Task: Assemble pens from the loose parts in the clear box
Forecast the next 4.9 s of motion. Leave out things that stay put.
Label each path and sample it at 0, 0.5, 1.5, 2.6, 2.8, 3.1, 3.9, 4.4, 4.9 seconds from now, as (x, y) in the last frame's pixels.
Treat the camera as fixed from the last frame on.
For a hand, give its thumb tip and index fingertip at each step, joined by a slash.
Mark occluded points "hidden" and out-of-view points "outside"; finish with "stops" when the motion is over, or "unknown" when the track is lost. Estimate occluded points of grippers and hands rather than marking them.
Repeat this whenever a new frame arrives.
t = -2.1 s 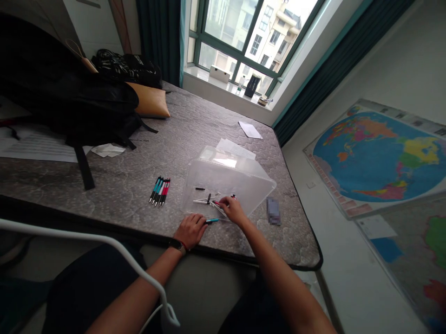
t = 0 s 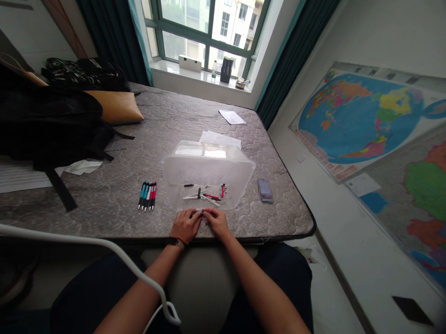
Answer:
white ink refill: (213, 201) (213, 201) (213, 201) (210, 199) (215, 208) (209, 217) (199, 212) hidden hidden
right hand: (204, 214)/(202, 211) (203, 215)/(201, 213) (218, 196)/(216, 194) (216, 202)/(210, 198) (216, 211)/(211, 208) (208, 220)/(207, 216) (199, 212)/(199, 214) stops

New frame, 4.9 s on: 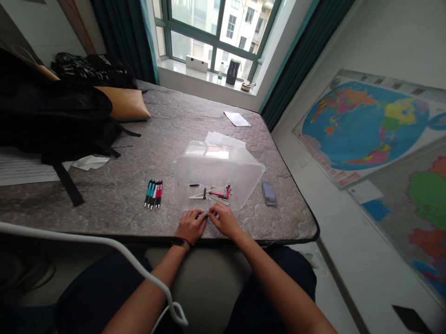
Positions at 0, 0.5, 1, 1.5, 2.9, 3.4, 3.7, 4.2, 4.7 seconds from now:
teal pen barrel: (206, 213) (206, 212) (207, 213) (208, 212) (207, 212) (210, 214) (210, 213) (215, 214) (217, 214)
left hand: (206, 219)/(207, 216) (206, 219)/(207, 216) (205, 219)/(207, 214) (205, 219)/(207, 214) (205, 220)/(206, 216) (206, 219)/(207, 215) (210, 215)/(210, 213) (219, 216)/(217, 212) (223, 217)/(219, 212)
right hand: (209, 213)/(208, 215) (210, 213)/(209, 214) (210, 213)/(207, 214) (215, 212)/(214, 204) (213, 187)/(211, 186) (218, 197)/(215, 197) (222, 215)/(220, 212) (228, 218)/(225, 215) (230, 218)/(226, 215)

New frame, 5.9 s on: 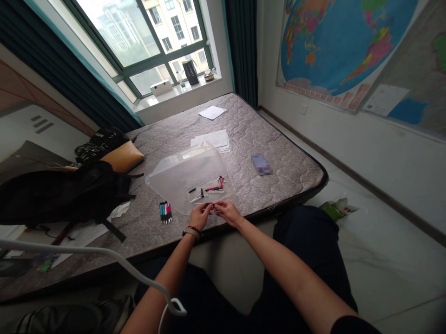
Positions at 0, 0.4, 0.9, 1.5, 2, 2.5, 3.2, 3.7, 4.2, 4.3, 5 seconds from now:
teal pen barrel: (209, 207) (209, 208) (208, 209) (209, 209) (207, 209) (204, 210) (199, 210) (199, 212) (190, 205) (189, 203) (191, 200)
left hand: (212, 205)/(213, 205) (213, 207)/(214, 206) (212, 208)/(213, 206) (212, 206)/(214, 206) (212, 207)/(213, 206) (204, 215)/(205, 208) (197, 214)/(197, 212) (196, 213)/(197, 210) (189, 209)/(188, 206) (187, 208)/(188, 206) (194, 209)/(198, 204)

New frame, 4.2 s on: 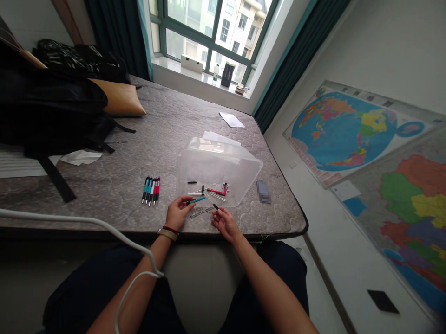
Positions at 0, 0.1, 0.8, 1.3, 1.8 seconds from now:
black pen grip tip: (216, 206) (215, 206) (214, 207) (204, 208) (191, 207)
left hand: (196, 204)/(192, 199) (194, 202)/(191, 198) (201, 206)/(204, 202) (207, 210)/(210, 206) (199, 206)/(202, 202)
right hand: (219, 212)/(220, 209) (219, 212)/(220, 209) (217, 211)/(217, 209) (212, 209)/(208, 210) (211, 196)/(208, 194)

